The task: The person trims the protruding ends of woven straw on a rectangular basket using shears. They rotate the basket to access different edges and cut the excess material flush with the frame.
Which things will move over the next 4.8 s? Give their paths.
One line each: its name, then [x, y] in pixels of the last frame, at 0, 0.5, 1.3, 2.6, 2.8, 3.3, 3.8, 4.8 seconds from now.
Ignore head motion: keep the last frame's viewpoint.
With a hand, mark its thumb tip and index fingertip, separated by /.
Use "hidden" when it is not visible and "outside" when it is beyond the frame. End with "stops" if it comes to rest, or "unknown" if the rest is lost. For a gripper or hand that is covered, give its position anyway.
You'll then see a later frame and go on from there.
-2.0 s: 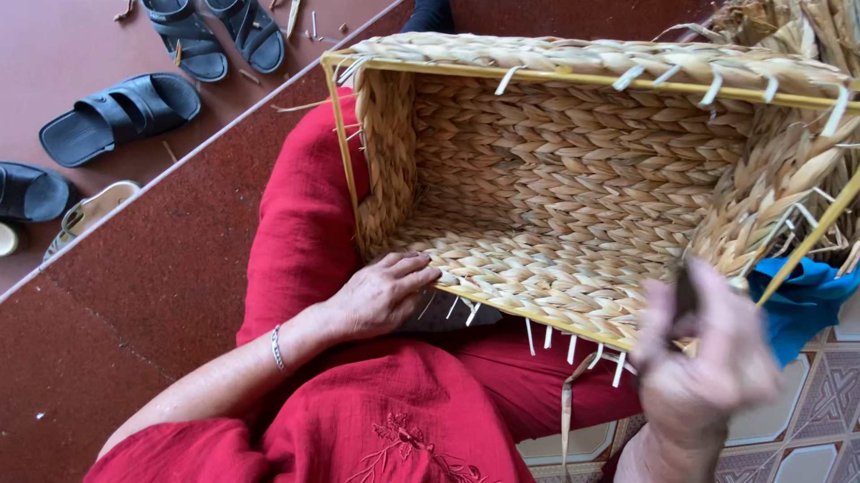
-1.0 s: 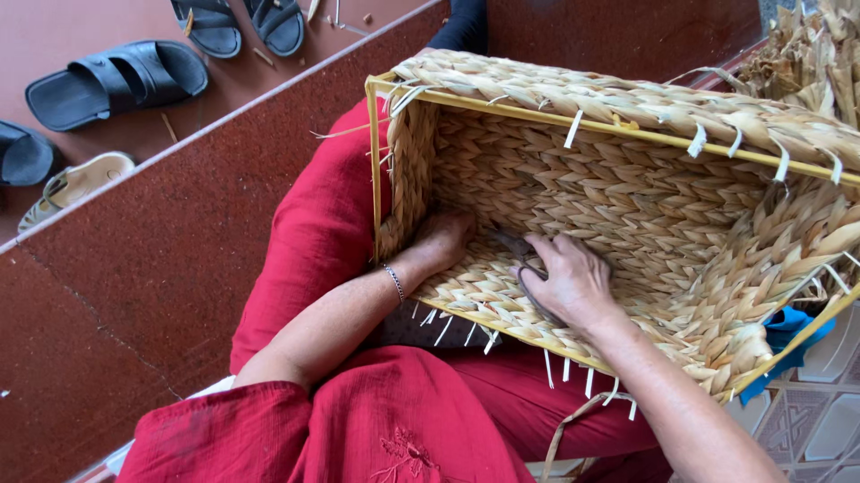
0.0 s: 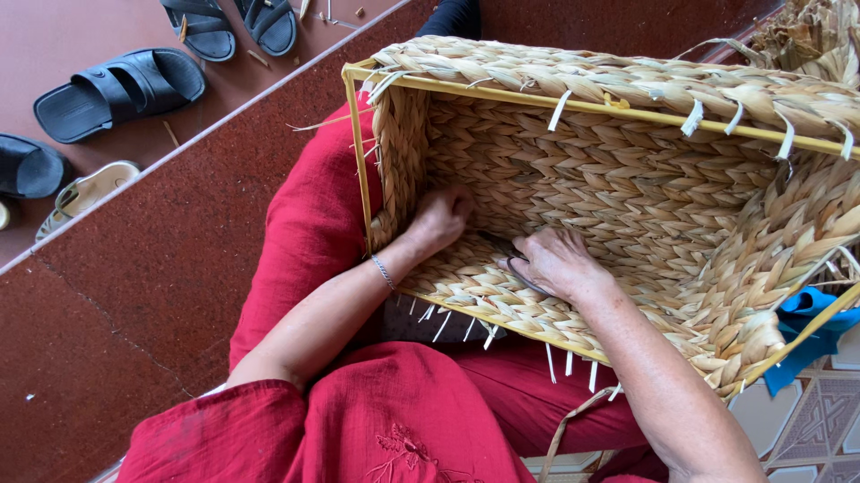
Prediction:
rectangular woven straw basket: [605, 208] [593, 210] [596, 204] [589, 208] [583, 210] [582, 215] [574, 211] [575, 206]
dark metal shears: [511, 252] [505, 242] [471, 246] [462, 240] [482, 231] [473, 228] [474, 230] [468, 236]
left hand: [469, 205]/[472, 203] [449, 216]/[447, 214] [453, 199]/[457, 198] [460, 199]/[455, 198] [404, 199]/[410, 191] outside [432, 203]/[431, 189] [434, 186]/[434, 184]
right hand: [502, 263]/[525, 257] [489, 262]/[509, 237] [455, 256]/[471, 239] [450, 251]/[458, 239] [458, 249]/[480, 220] [454, 248]/[477, 223] [460, 250]/[480, 225] [452, 258]/[467, 236]

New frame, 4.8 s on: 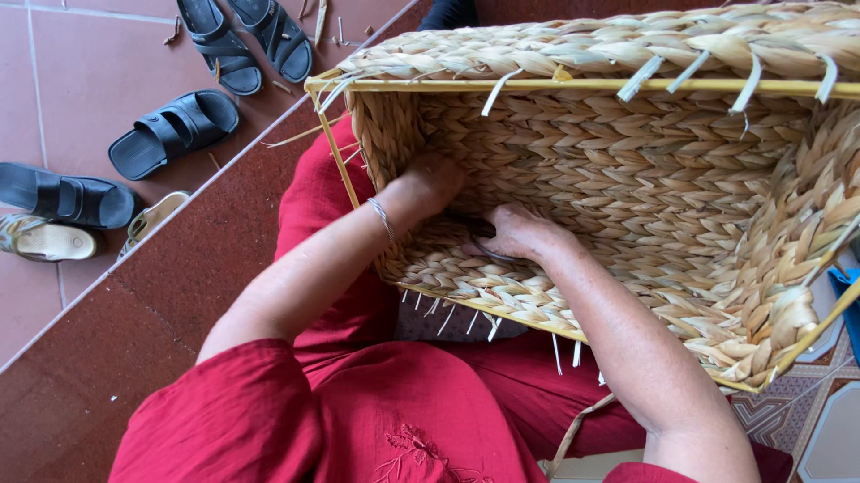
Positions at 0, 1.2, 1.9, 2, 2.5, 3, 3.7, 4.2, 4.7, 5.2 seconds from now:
rectangular woven straw basket: [598, 188] [597, 189] [594, 191] [592, 190] [591, 189] [583, 193] [580, 195] [575, 193] [582, 198] [586, 195]
dark metal shears: [480, 229] [479, 227] [476, 226] [478, 228] [477, 229] [469, 231] [460, 233] stops
left hand: [448, 183]/[448, 182] [362, 101]/[371, 86] [440, 194]/[438, 190] [443, 198]/[439, 196] [443, 196]/[442, 197] [436, 190]/[435, 193] stops
right hand: [463, 253]/[481, 230] [461, 246]/[483, 224] [462, 249]/[481, 226] [463, 252]/[483, 230] [467, 256]/[488, 230] [454, 250]/[463, 220] [454, 248]/[478, 236] [452, 247]/[467, 226] [450, 244]/[473, 236] [451, 240]/[471, 234]

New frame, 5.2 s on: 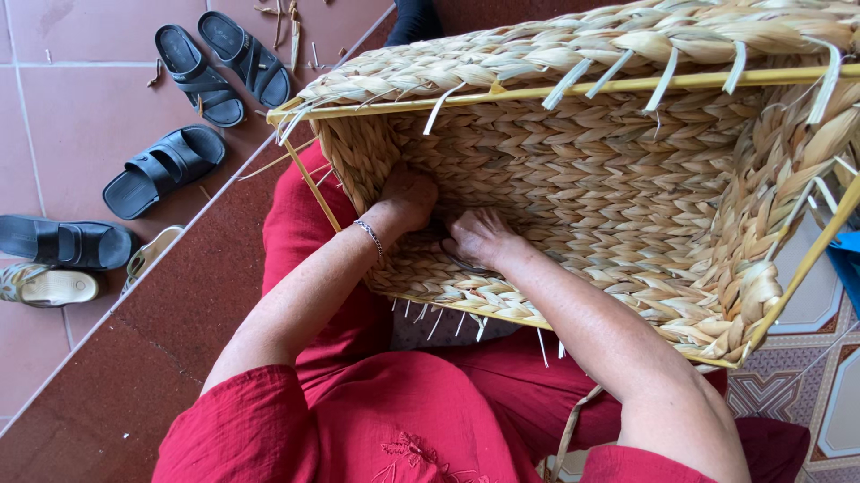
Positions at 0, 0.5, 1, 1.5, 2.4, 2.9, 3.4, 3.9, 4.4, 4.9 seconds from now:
rectangular woven straw basket: [567, 188] [568, 185] [568, 183] [568, 184] [564, 188] [563, 189] [582, 176] [593, 161] [600, 155] [601, 159]
dark metal shears: [445, 233] [444, 232] [466, 229] [455, 229] [449, 230] [448, 230] [433, 242] [432, 224] [450, 210] [442, 221]
left hand: [422, 204]/[418, 203] [423, 208]/[421, 202] [287, 107]/[293, 95] [418, 197]/[422, 192] [426, 188]/[432, 183] [422, 186]/[423, 187] [437, 186]/[441, 181] [459, 173]/[459, 167] stops
right hand: [439, 246]/[459, 238] [442, 245]/[459, 237] [446, 250]/[473, 226] [433, 246]/[450, 220] [428, 245]/[433, 211] [428, 245]/[444, 218] [413, 245]/[457, 248] [404, 225]/[458, 248] [408, 202]/[434, 216] [420, 216]/[431, 217]

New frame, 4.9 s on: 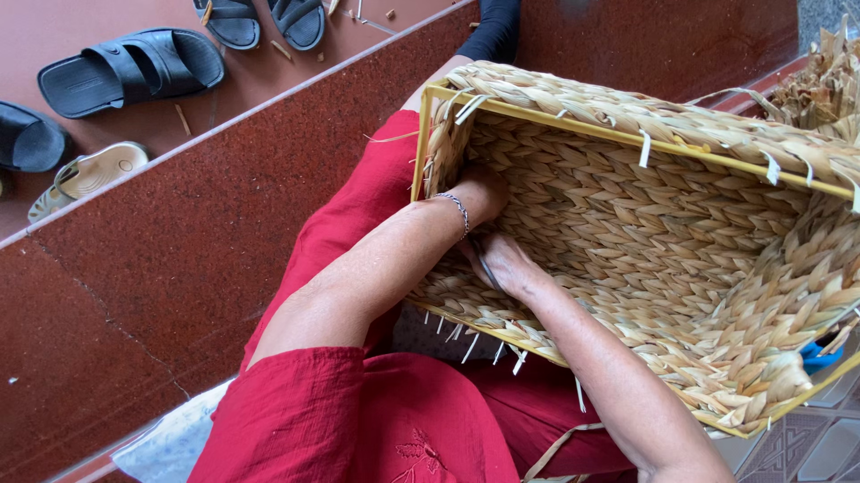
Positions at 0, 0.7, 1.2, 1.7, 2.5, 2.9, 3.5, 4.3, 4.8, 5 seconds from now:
rectangular woven straw basket: [632, 241] [633, 246] [596, 247] [604, 262] [601, 252] [606, 250] [637, 251] [646, 226] [643, 256] [636, 250]
dark metal shears: [477, 252] [467, 250] [521, 303] [604, 316] [786, 434] [794, 442] [797, 389] [796, 369] [535, 238] [480, 204]
left hand: [491, 203]/[491, 194] [479, 207]/[482, 201] [534, 264]/[535, 256] [541, 341]/[557, 325] [467, 363]/[500, 347] [443, 333]/[454, 290] [421, 328]/[432, 295] [431, 189]/[452, 140] [423, 258]/[423, 194] [431, 252]/[414, 206]
right hand: [460, 243]/[464, 243] [450, 239]/[453, 240] [498, 315]/[532, 299] [587, 323]/[596, 295] [755, 429]/[776, 422] [768, 436]/[787, 421] [799, 364]/[808, 350] [808, 350]/[801, 347] [516, 229]/[516, 230] [470, 182]/[465, 204]

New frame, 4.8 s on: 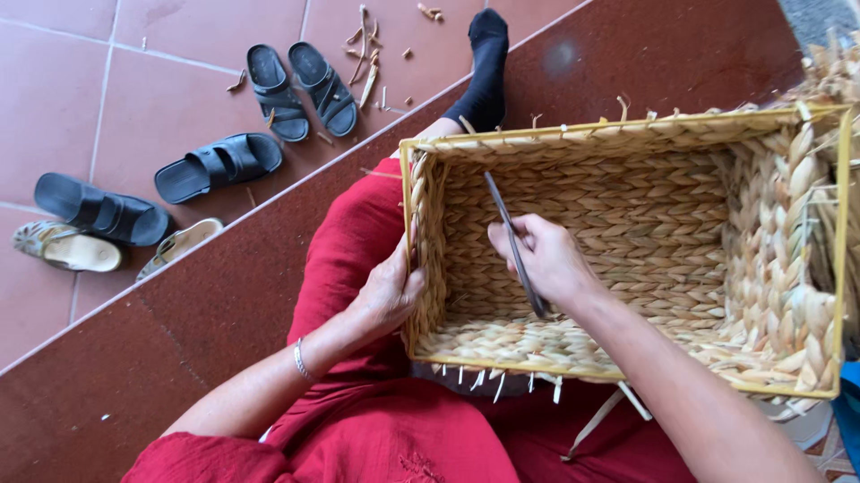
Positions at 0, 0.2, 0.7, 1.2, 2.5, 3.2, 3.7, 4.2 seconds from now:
rectangular woven straw basket: [618, 248] [612, 244] [612, 245] [615, 250] [596, 236] stops
dark metal shears: [513, 241] [472, 223] [451, 254] [448, 247] [443, 212] stops
left hand: [419, 268]/[412, 212] [424, 261]/[410, 226] [460, 193]/[454, 191] [481, 184]/[469, 186] [429, 138]/[441, 140] [430, 142]/[440, 137] stops
right hand: [490, 231]/[501, 239] [458, 203]/[461, 226] [441, 239]/[455, 258] [435, 233]/[451, 234] [433, 203]/[443, 218] [431, 206]/[438, 220] [433, 201]/[441, 219] [432, 196]/[444, 213]

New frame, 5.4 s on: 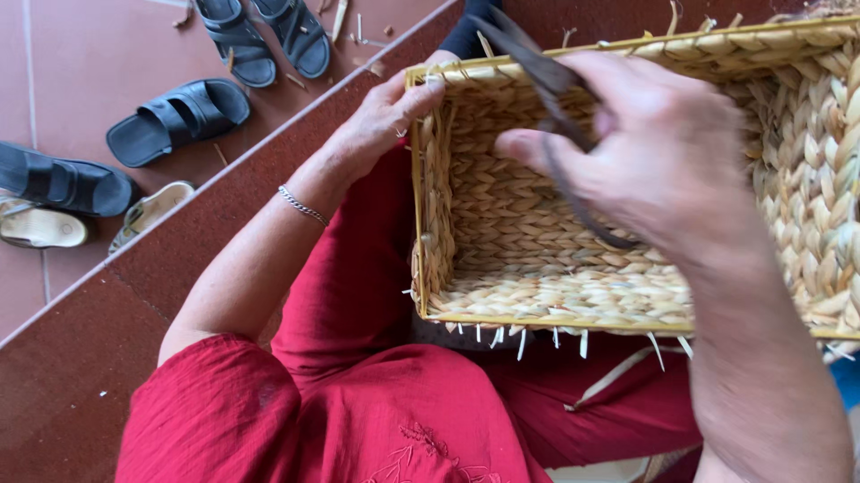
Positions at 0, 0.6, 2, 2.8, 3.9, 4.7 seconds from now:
rectangular woven straw basket: [625, 188] [616, 216] [593, 309] [533, 312] [525, 264] [501, 264]
dark metal shears: [558, 114] outside [810, 428] [642, 467] [497, 456] [386, 411]
left hand: [436, 86]/[445, 75] [431, 245]/[432, 200] [451, 125]/[431, 97] [472, 190]/[471, 131] [361, 334]/[381, 299] [335, 356]/[343, 356]
right hand: [513, 159]/[568, 92] outside [776, 419]/[802, 401] [599, 460]/[648, 448] outside/[468, 408] [368, 430]/[368, 386]

